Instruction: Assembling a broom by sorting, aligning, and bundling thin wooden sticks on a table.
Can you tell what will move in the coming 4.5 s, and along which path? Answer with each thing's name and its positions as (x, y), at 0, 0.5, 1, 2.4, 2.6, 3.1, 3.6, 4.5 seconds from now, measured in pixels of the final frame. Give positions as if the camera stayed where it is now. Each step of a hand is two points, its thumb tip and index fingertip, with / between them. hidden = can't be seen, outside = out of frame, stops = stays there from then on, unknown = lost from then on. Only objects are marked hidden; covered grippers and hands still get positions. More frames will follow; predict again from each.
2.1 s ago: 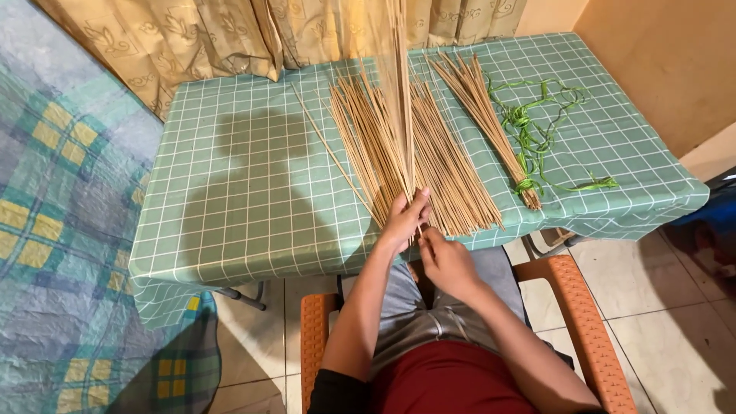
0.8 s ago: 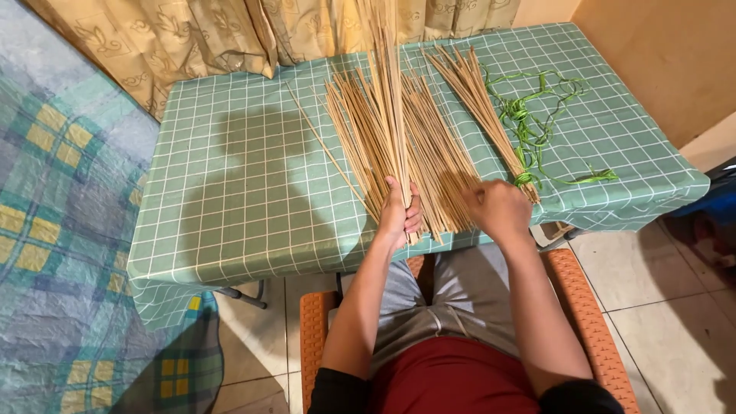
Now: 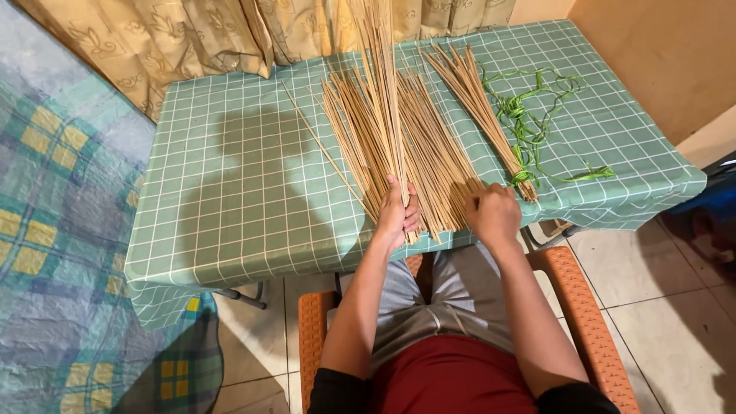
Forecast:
left hand: (386, 176)/(415, 192) (386, 176)/(415, 192) (409, 177)/(414, 193) (399, 174)/(409, 197) (403, 177)/(414, 200) (383, 177)/(410, 196) stops
right hand: (471, 201)/(475, 204) (475, 195)/(479, 200) (421, 222)/(420, 222) (408, 248)/(427, 240) (407, 249)/(426, 245) (408, 261)/(424, 249) (406, 249)/(417, 247) (412, 247)/(425, 239)

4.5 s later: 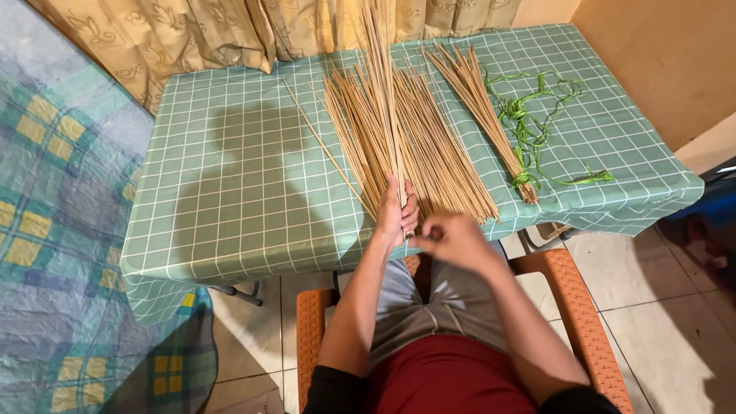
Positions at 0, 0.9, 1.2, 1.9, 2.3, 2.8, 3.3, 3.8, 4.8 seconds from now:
untied bundle of thin wooden sticks: (386, 115) (382, 111) (382, 111) (380, 116) (375, 120) (361, 123) (367, 118) (371, 120) (378, 115)
left hand: (384, 174)/(410, 191) (403, 177)/(414, 198) (404, 178)/(412, 198) (413, 183)/(416, 189) (407, 179)/(408, 200) (404, 175)/(410, 193) (394, 174)/(411, 198) (374, 176)/(403, 201) (380, 175)/(407, 202)
right hand: (413, 246)/(426, 239) (483, 187)/(481, 186) (498, 181)/(495, 182) (442, 226)/(440, 223) (419, 236)/(417, 231) (413, 263)/(415, 232) (405, 247)/(412, 234) (431, 203)/(437, 202) (477, 195)/(477, 188)

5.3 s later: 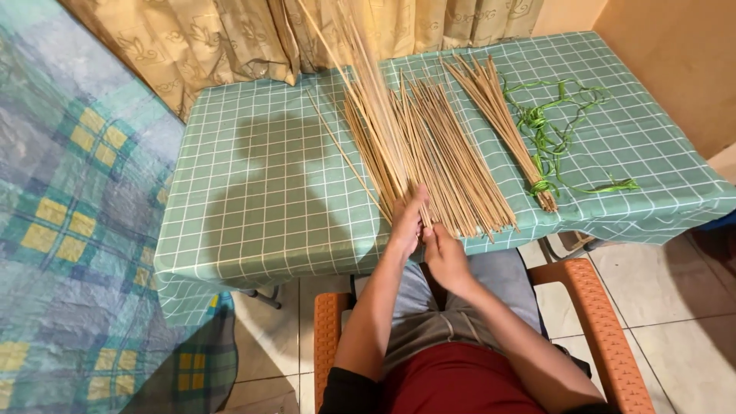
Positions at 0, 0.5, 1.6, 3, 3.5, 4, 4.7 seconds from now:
untied bundle of thin wooden sticks: (383, 124) (362, 130) (380, 138) (407, 126) (405, 124) (402, 120) (406, 127)
left hand: (421, 183)/(424, 198) (421, 185)/(431, 196) (422, 181)/(410, 208) (388, 181)/(420, 210) (397, 178)/(422, 209) (394, 180)/(423, 208) (440, 189)/(432, 212)
right hand: (429, 232)/(425, 241) (424, 239)/(434, 248) (426, 276)/(443, 266) (438, 230)/(453, 229) (486, 207)/(494, 213) (496, 200)/(492, 196) (416, 259)/(431, 249)

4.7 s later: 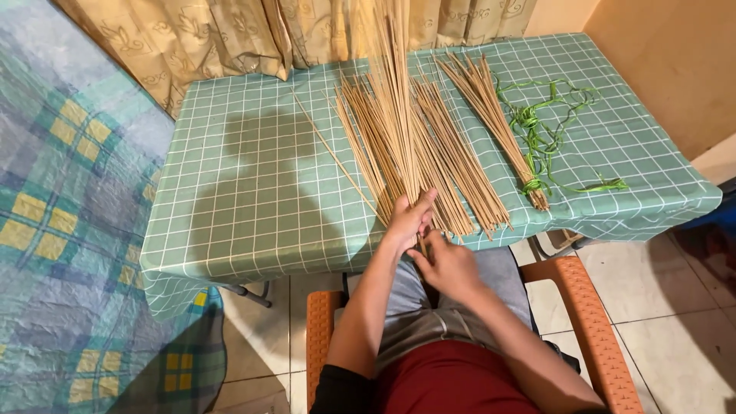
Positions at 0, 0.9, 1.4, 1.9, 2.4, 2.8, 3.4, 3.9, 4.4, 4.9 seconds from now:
untied bundle of thin wooden sticks: (400, 124) (404, 123) (404, 120) (401, 118) (417, 122) (415, 124) (410, 124) (398, 126) (389, 122) (411, 120)
left hand: (435, 187)/(427, 210) (431, 186)/(421, 213) (433, 188)/(420, 215) (431, 189)/(417, 217) (436, 187)/(437, 210) (441, 192)/(433, 212) (430, 192)/(419, 208) (422, 179)/(424, 204) (406, 174)/(413, 196) (429, 177)/(422, 202)
right hand: (410, 257)/(425, 248) (417, 249)/(441, 217) (482, 219)/(493, 215) (509, 202)/(512, 197) (431, 225)/(433, 221) (422, 239)/(429, 234) (421, 244)/(424, 240) (414, 255)/(434, 250) (409, 252)/(430, 249) (412, 243)/(429, 235)

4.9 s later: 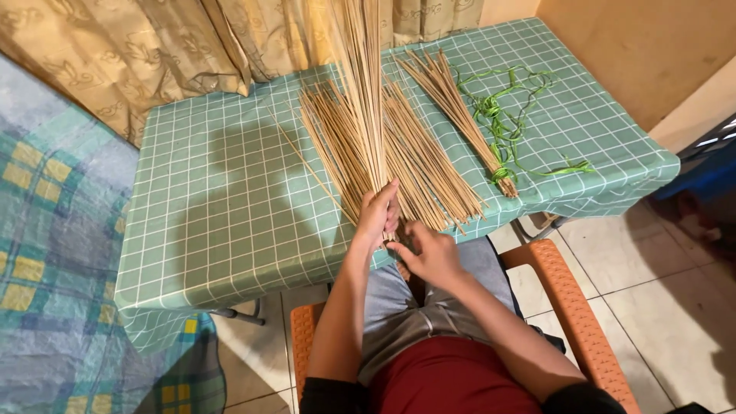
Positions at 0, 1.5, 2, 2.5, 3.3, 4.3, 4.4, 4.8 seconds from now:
untied bundle of thin wooden sticks: (370, 124) (432, 138) (361, 136) (354, 147) (345, 150) (308, 156) (302, 164) (309, 161)
left hand: (396, 179)/(393, 205) (432, 231)/(432, 229) (395, 202)/(388, 215) (378, 193)/(380, 211) (382, 192)/(384, 207) (363, 186)/(366, 217) (371, 188)/(366, 220) (381, 192)/(376, 224)
right hand: (389, 247)/(404, 236) (405, 164)/(412, 139) (459, 203)/(468, 196) (474, 192)/(476, 196) (443, 205)/(441, 208) (427, 239)/(413, 255) (440, 243)/(414, 244) (384, 230)/(395, 215)

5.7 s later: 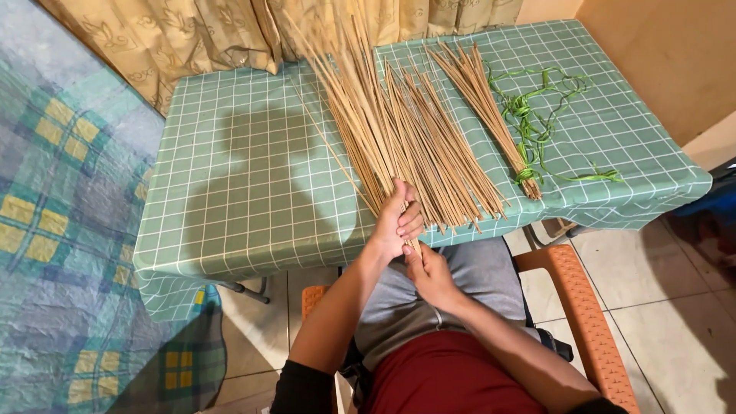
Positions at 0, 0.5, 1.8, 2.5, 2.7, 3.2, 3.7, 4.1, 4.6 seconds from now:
untied bundle of thin wooden sticks: (370, 132) (362, 134) (339, 138) (331, 142) (327, 152) (318, 155) (326, 147) (338, 147) (359, 140)
left hand: (392, 179)/(411, 199) (366, 178)/(402, 201) (374, 178)/(397, 192) (391, 171)/(396, 204) (387, 169)/(402, 194) (357, 173)/(374, 201) (395, 179)/(397, 210) (408, 185)/(413, 216) (422, 184)/(422, 226)
right hand: (407, 249)/(408, 265) (460, 207)/(466, 208) (460, 203)/(463, 178) (423, 238)/(410, 219) (423, 241)/(406, 221) (460, 226)/(433, 220) (421, 231)/(425, 212) (422, 254)/(433, 231) (420, 249)/(416, 249)

